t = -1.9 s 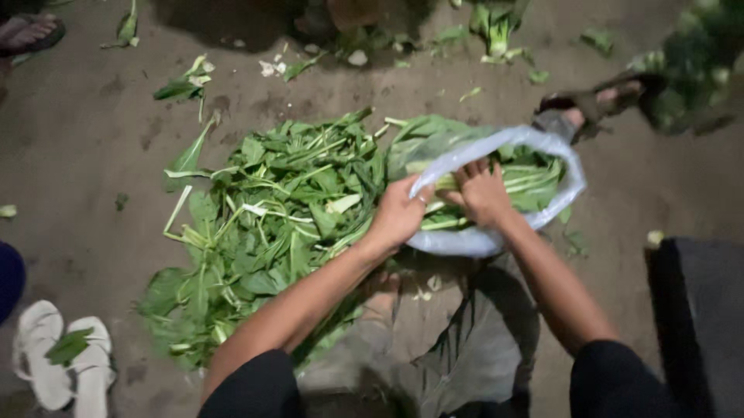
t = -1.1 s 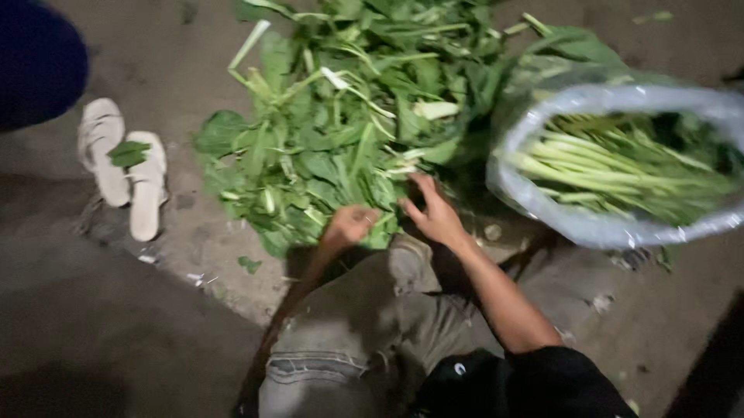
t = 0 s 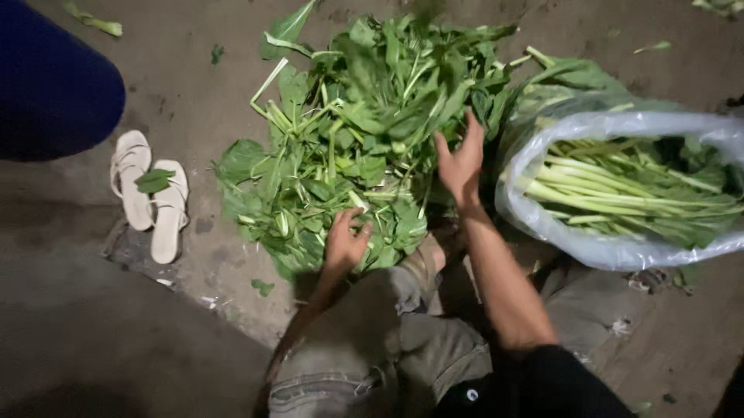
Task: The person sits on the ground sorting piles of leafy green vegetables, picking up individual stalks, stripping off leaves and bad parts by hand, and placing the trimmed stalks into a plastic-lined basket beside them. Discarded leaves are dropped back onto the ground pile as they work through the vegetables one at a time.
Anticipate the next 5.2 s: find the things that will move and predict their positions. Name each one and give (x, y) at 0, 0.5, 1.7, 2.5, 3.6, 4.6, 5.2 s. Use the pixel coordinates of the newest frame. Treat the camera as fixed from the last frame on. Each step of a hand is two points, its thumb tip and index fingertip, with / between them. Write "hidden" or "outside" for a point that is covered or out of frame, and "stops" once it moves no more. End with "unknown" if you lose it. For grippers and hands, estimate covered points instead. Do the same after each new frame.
bunch of leafy green stalks: hidden (438, 201) (455, 217) (511, 284) (443, 226) (462, 201) (465, 206)
left hand: (372, 223)/(363, 206) (410, 186)/(399, 174) (395, 183)/(390, 159) (418, 213)/(425, 201) (300, 183)/(293, 157) (394, 190)/(400, 171) (288, 95)/(275, 94)
right hand: (437, 133)/(466, 107) (425, 199)/(440, 178) (447, 217)/(449, 198) (507, 279)/(497, 262) (400, 220)/(398, 202) (456, 185)/(454, 202) (454, 199)/(449, 208)

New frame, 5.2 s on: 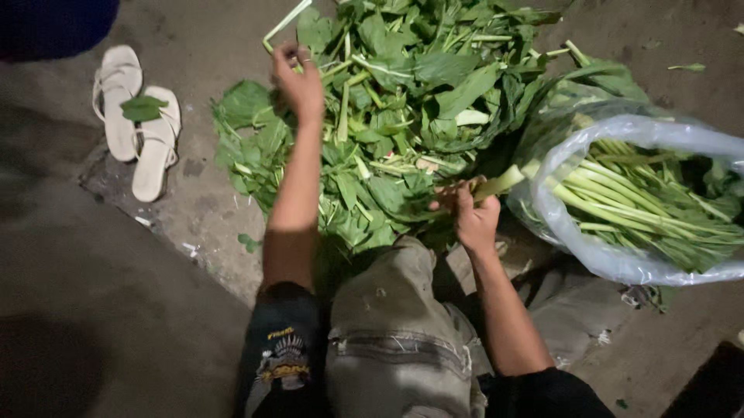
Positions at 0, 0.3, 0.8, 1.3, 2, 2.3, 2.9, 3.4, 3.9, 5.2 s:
bunch of leafy green stalks: (474, 195) (473, 195) (467, 211) (477, 198) (552, 252) (540, 248) (518, 241) (494, 225) (473, 209) (468, 204)
thick green leafy stalk: (312, 84) (305, 76) outside (413, 113) hidden hidden hidden hidden hidden hidden
left hand: (311, 41)/(296, 37) (327, 71)/(292, 65) (358, 5)/outside (408, 119)/(407, 105) (449, 181)/(453, 135) (428, 141)/(461, 87) (344, 90)/(338, 82) (384, 164)/(373, 158) (419, 201)/(415, 190) (432, 221)/(426, 170)
right hand: (465, 186)/(458, 194) (463, 184)/(458, 193) (429, 206)/(437, 202) (436, 199)/(449, 175) (535, 236)/(541, 230) (528, 232)/(535, 224) (499, 227)/(509, 222) (469, 213)/(474, 209) (452, 190)/(455, 186) (439, 186)/(441, 181)

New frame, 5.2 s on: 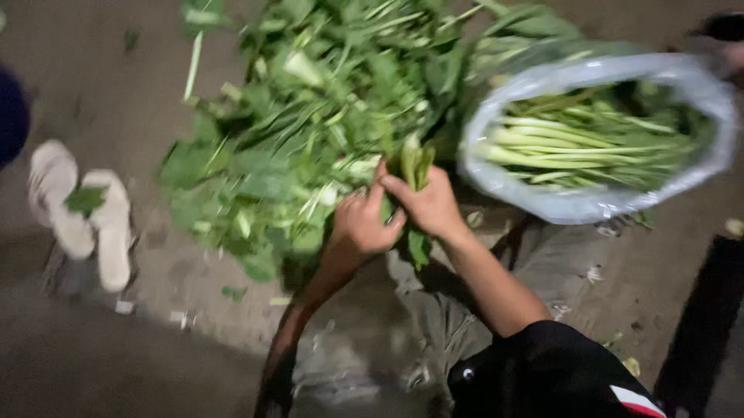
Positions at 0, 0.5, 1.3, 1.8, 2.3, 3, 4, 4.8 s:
clear plastic bag of greens: (595, 134) (595, 134) (595, 124) (607, 138) (568, 141) stops
bunch of leafy green stalks: (416, 192) outside (618, 83) (585, 85) (606, 70) stops
left hand: (398, 213)/(375, 166) (404, 176)/(399, 147) outside (548, 43)/outside (386, 183)/(383, 174) (304, 171)/(248, 132) (319, 186)/(328, 171) (317, 201)/(323, 181)
right hand: (389, 180)/(390, 174) outside (530, 78)/(535, 40) (506, 68)/(543, 37) (410, 218)/(407, 201) (394, 184)/(390, 181) (374, 183)/(378, 169) (419, 176)/(408, 175)

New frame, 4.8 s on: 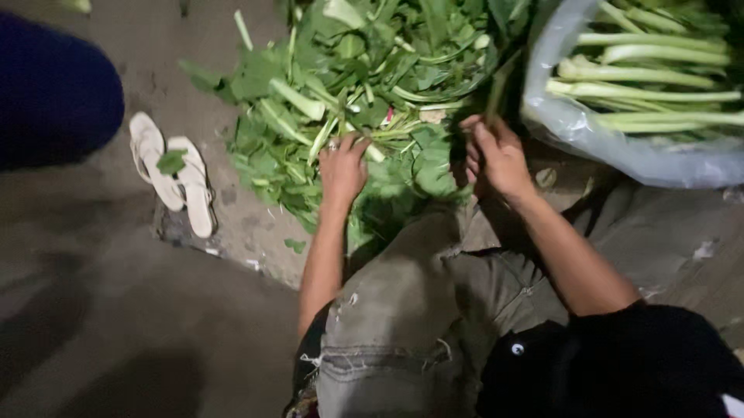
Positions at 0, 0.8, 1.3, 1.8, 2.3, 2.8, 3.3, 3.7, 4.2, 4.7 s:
bunch of pale leafy stalks: (491, 116) (452, 116) (456, 117) (467, 105) (475, 106) (476, 145) (523, 102) (518, 99) (511, 102) (464, 122)
white-stemmed leafy stalk: (298, 100) (298, 100) (298, 100) (298, 100) (293, 85) (341, 119) (500, 90) (497, 83) (499, 87) (458, 118)
left hand: (369, 160)/(374, 138) (272, 107)/(272, 47) (343, 106)/(332, 92) (291, 103)/(285, 111) (296, 92)/(283, 86) (329, 128)/(311, 109) (363, 106)/(355, 88) (446, 124)/(445, 102) (349, 131)/(344, 118) (342, 114)/(328, 92)
right hand: (478, 127)/(465, 127) (440, 135)/(430, 115) (453, 134)/(456, 113) (463, 122)/(471, 96) (471, 127)/(475, 107) (445, 164)/(465, 131) (504, 104)/(495, 101) (496, 100)/(519, 78) (495, 111)/(518, 88) (444, 144)/(462, 110)

